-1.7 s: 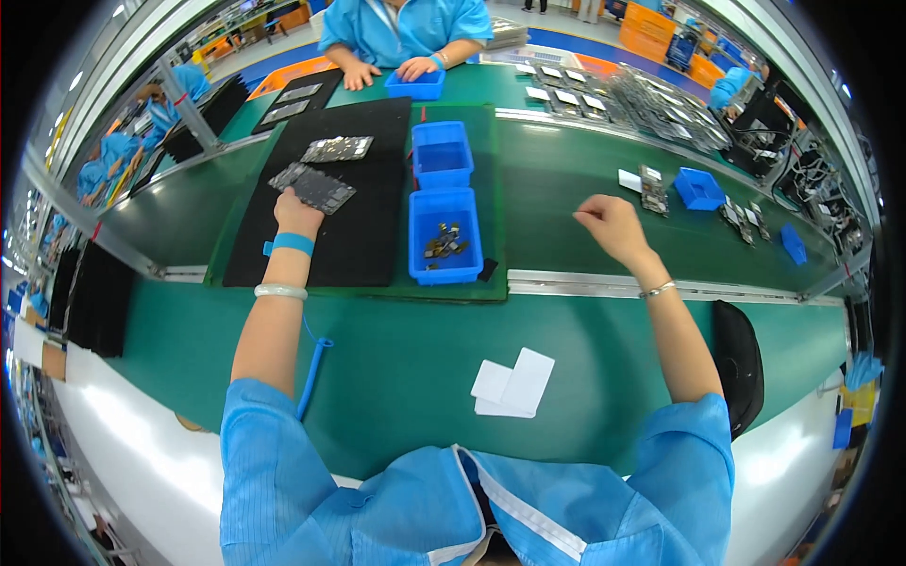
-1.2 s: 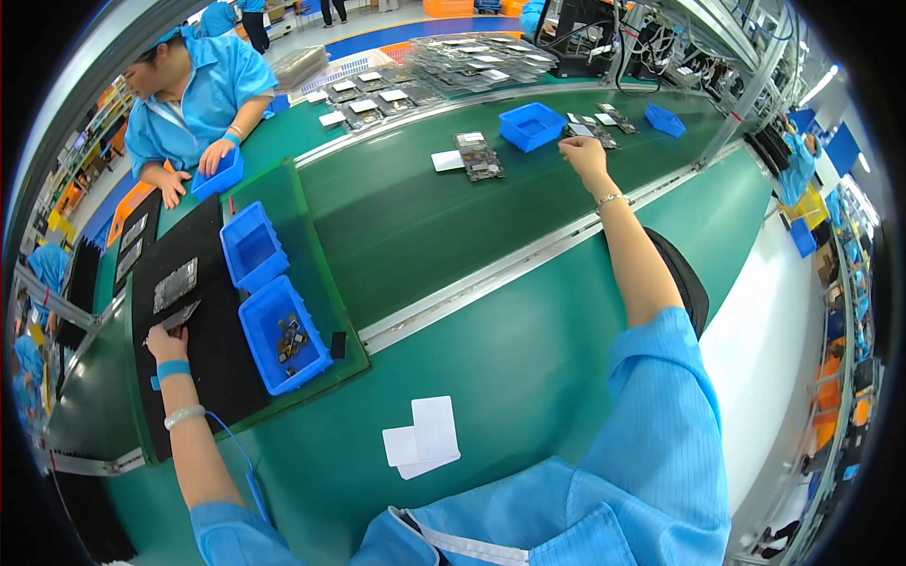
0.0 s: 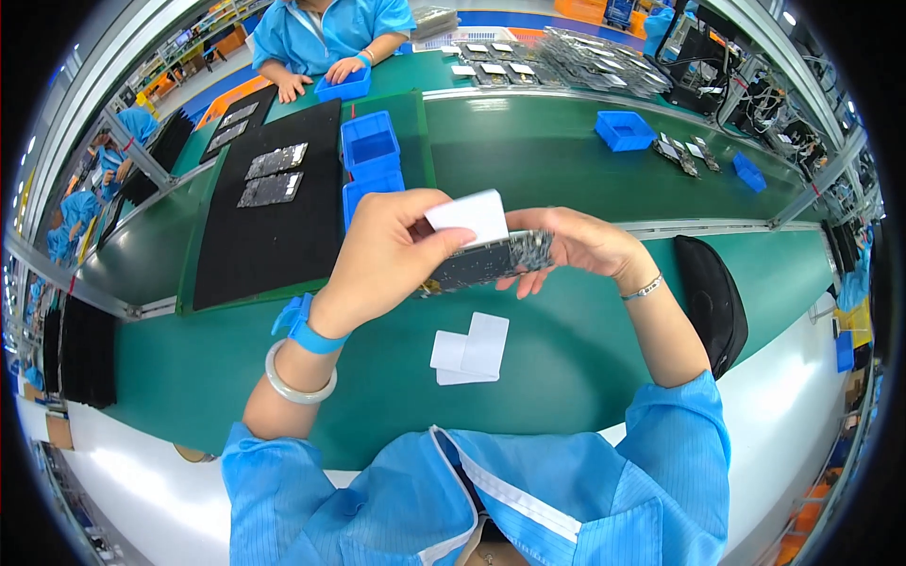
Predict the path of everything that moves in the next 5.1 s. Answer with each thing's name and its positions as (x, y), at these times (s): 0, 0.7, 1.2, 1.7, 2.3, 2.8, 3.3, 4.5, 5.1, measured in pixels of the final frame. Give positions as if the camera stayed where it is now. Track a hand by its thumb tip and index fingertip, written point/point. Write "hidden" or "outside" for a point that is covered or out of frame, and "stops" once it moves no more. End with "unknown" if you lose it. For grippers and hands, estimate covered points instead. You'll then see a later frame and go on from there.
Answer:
dark circuit board: (488, 262) (547, 243) (548, 224) (554, 216) (555, 219) (532, 237) (446, 266) (377, 261) (243, 226)
pile of white cards: (470, 351) (470, 351) (470, 351) (496, 341) (474, 362) stops
white card: (469, 218) (474, 339) (496, 343) (508, 326) (476, 358) stops
small gold flex connector: hidden (543, 298) (538, 276) (542, 272) (543, 272) (526, 292) (468, 307) (390, 225) hidden
left hand: (470, 239)/(465, 223) (460, 332)/(448, 304) (485, 352)/(469, 320) (496, 346)/(482, 321) (467, 363)/(474, 327) (479, 341)/(477, 300) (406, 258)/(484, 247) (323, 258)/(392, 243) (243, 228)/(251, 219)
right hand: (553, 214)/(494, 228) (549, 231)/(540, 211) (553, 210)/(542, 195) (564, 203)/(551, 188) (563, 207)/(549, 187) (536, 226)/(524, 210) (503, 255)/(502, 228) (403, 212)/(401, 214) (434, 180)/(431, 179)

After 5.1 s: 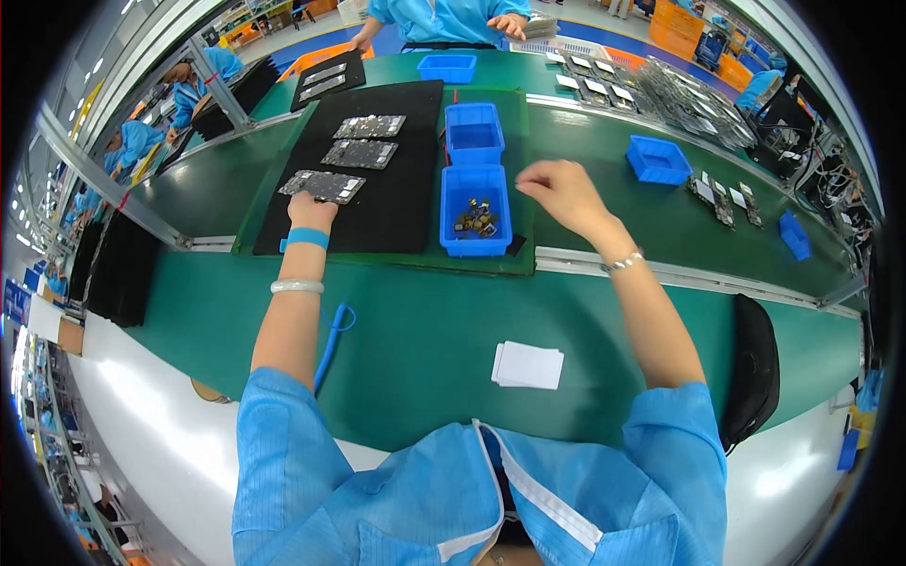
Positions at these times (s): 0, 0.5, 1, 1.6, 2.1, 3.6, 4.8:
dark circuit board: (323, 185) (395, 102) (420, 106) (402, 99) (402, 99) hidden hidden
dark circuit board: (721, 202) (721, 202) (721, 202) (721, 202) (721, 202) (686, 195) (575, 336)
empty blue plastic bin: (658, 160) (658, 160) (660, 164) (535, 92) (552, 76) (240, 299) (240, 299)
white card: hidden hidden hidden (698, 168) (698, 168) (698, 168) (510, 277)
left hand: (321, 187)/(330, 180) (400, 115)/(384, 113) (410, 112)/(400, 92) (414, 211)/(415, 197) (417, 194)/(419, 187) (534, 308)/(541, 299) (502, 269)/(496, 234)
right hand: (528, 186)/(525, 184) (675, 253)/(672, 254) (637, 176)/(654, 170) (543, 115)/(543, 110) (560, 109)/(562, 101) (682, 215)/(705, 194) (596, 280)/(586, 283)

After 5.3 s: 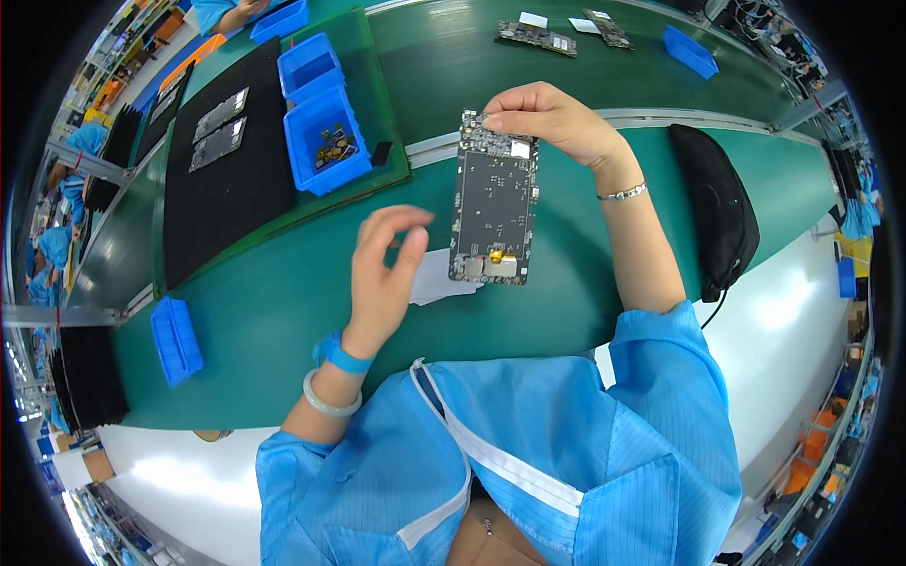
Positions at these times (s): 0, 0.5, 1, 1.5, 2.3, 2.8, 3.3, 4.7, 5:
dark circuit board: (494, 198) (362, 204) (332, 206) (270, 191) (140, 224) (212, 185) (223, 175) (212, 180) (212, 180)
dark circuit board: (538, 38) (538, 38) (538, 38) (538, 38) (538, 38) (538, 38) (538, 38) (407, 67) (406, 82)
white card: (534, 20) (534, 20) (534, 20) (534, 20) (534, 20) (534, 20) (534, 20) (330, 98) (339, 130)
small gold flex connector: (497, 258) (404, 250) (383, 257) (365, 180) (347, 94) (369, 106) hidden hidden hidden
left hand: (431, 237)/(427, 224) (313, 200)/(397, 175) (290, 201)/(366, 172) (229, 197)/(298, 154) (113, 252)/(134, 203) (196, 197)/(204, 181) (213, 179)/(217, 173) (282, 131)/(276, 88) (314, 148)/(290, 112)
right hand: (487, 122)/(478, 130) (423, 271)/(409, 236) (397, 253)/(397, 243) (332, 214)/(327, 217) (347, 81)/(351, 81) (364, 95)/(360, 100) (376, 93)/(366, 88) (490, 49)/(385, 85) (492, 58)/(387, 98)

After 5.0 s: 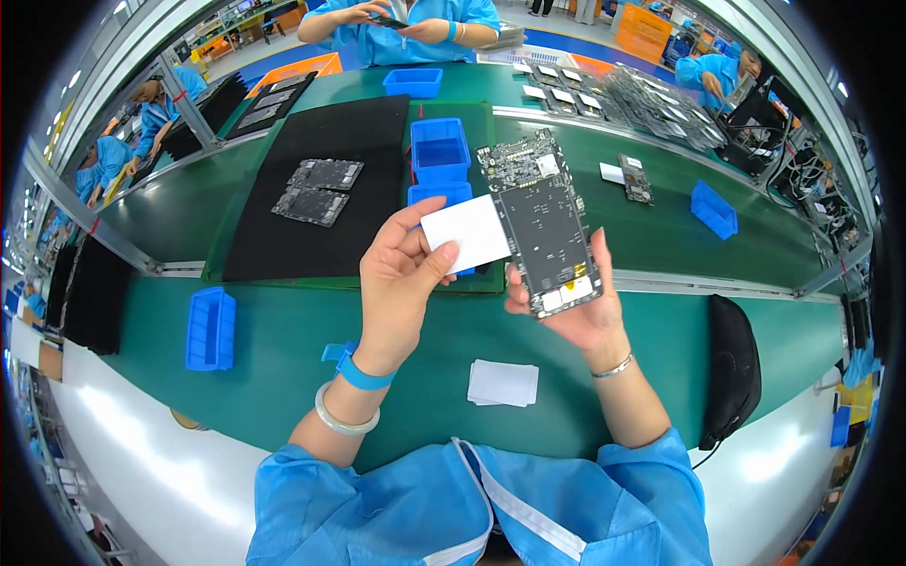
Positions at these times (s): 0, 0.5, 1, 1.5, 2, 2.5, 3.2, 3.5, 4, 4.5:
dark circuit board: (539, 222) (581, 207) (498, 223) (427, 273) (451, 283) (455, 284) (446, 282) (446, 282) (447, 281) (443, 295)
white card: (466, 233) (499, 370) (497, 383) stops
small gold flex connector: (569, 286) (584, 251) (526, 281) (472, 306) hidden hidden hidden hidden hidden hidden
left hand: (452, 247)/(436, 201) (480, 370)/(482, 347) (451, 259)/(453, 219) (395, 251)/(446, 232) (429, 256)/(472, 249) (440, 255)/(477, 250) (433, 252)/(474, 249) (428, 253)/(470, 244) (427, 256)/(469, 243) (417, 272)/(474, 265)
right hand: (603, 223)/(521, 229) (626, 201)/(550, 187) (558, 220)/(484, 223) (491, 304)/(486, 257) (487, 319)/(481, 308) (501, 322)/(499, 312) (491, 318)/(488, 312) (490, 316)/(489, 306) (490, 318)/(488, 309) (486, 325)/(485, 324)

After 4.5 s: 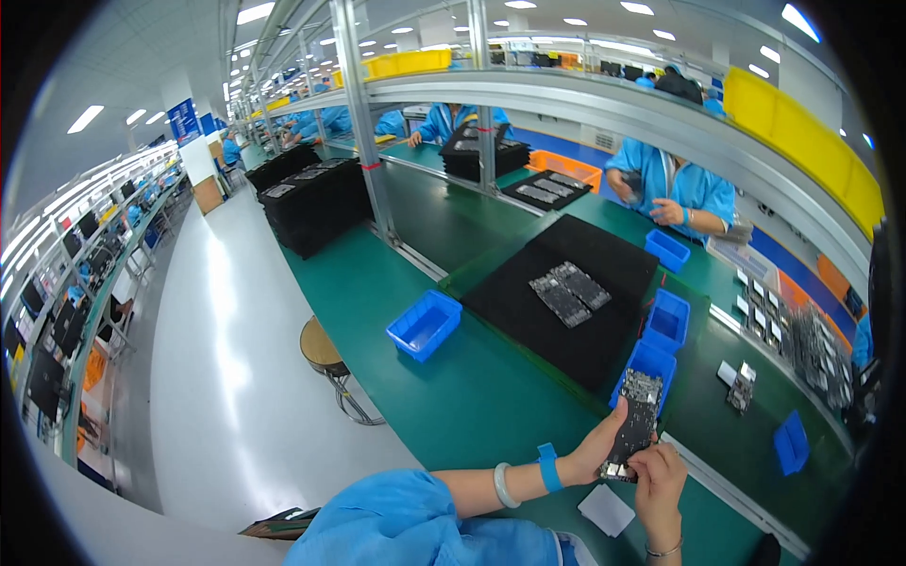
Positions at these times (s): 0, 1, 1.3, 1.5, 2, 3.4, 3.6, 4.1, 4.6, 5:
dark circuit board: (631, 424) (589, 371) (609, 386) (585, 362) (586, 236) (605, 266) stops
dark circuit board: (742, 388) (742, 388) (742, 388) (742, 388) (742, 388) (708, 401) (678, 450) (651, 460) (696, 488) (702, 473)
white card: (726, 374) (726, 374) (726, 374) (726, 374) (726, 374) (731, 400) (708, 453) (644, 413) (617, 481) (609, 503)
small gold flex connector: hidden hidden (639, 375) (678, 352) (642, 388) hidden hidden hidden hidden hidden
small gold flex connector: hidden hidden hidden hidden hidden hidden hidden (609, 493) (668, 529) (672, 511)
left hand: (619, 399)/(652, 418) (568, 342)/(612, 362) (581, 349)/(626, 377) (552, 327)/(602, 348) (562, 210)/(592, 225) (663, 308)/(673, 293) (668, 455)/(693, 423) (640, 443)/(652, 432) (606, 462)/(618, 432) (597, 493)/(605, 478)
right hand: (636, 462)/(637, 461) (604, 412)/(605, 409) (655, 366)/(655, 363) (682, 341)/(681, 342) (651, 385)/(643, 380) (725, 428)/(725, 405) (705, 469)/(698, 423) (673, 460)/(667, 449) (713, 467)/(710, 453) (726, 452)/(721, 443)

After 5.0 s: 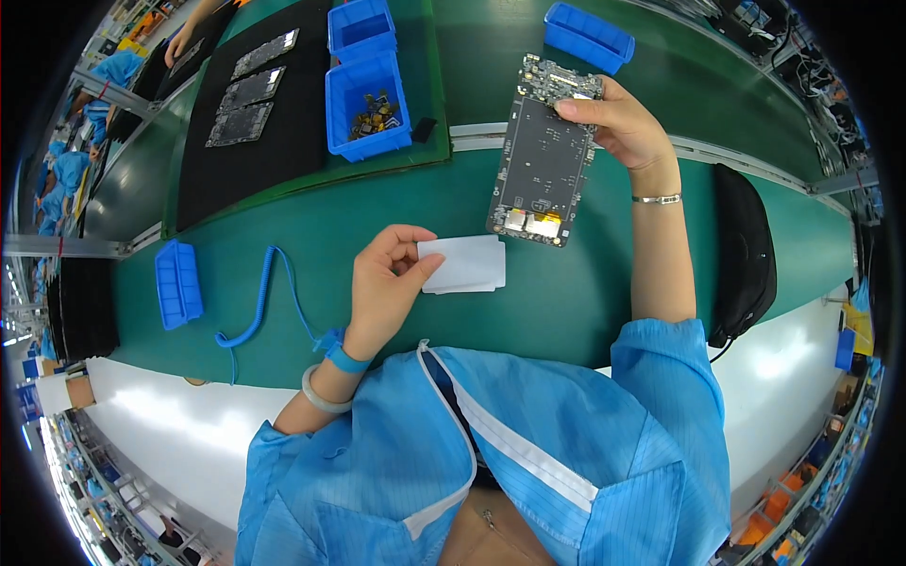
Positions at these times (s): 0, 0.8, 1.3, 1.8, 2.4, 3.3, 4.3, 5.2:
dark circuit board: (545, 151) (396, 177) (384, 170) (312, 158) (259, 188) (195, 173) (323, 128) (366, 145)
small gold flex connector: (548, 221) (429, 233) (420, 230) (353, 208) (350, 58) hidden hidden hidden
left hand: (437, 262)/(430, 240) (350, 176)/(418, 159) (343, 172)/(409, 147) (261, 172)/(335, 132) (227, 207)/(287, 164) (164, 192)/(199, 147) (283, 132)/(340, 106) (317, 139)/(399, 125)
right hand: (558, 106)/(544, 99) (446, 213)/(437, 165) (432, 221)/(429, 219) (371, 189)/(357, 188) (357, 50)/(355, 48) (514, 136)/(512, 140) (354, 185)/(351, 181) (408, 101)/(397, 61)

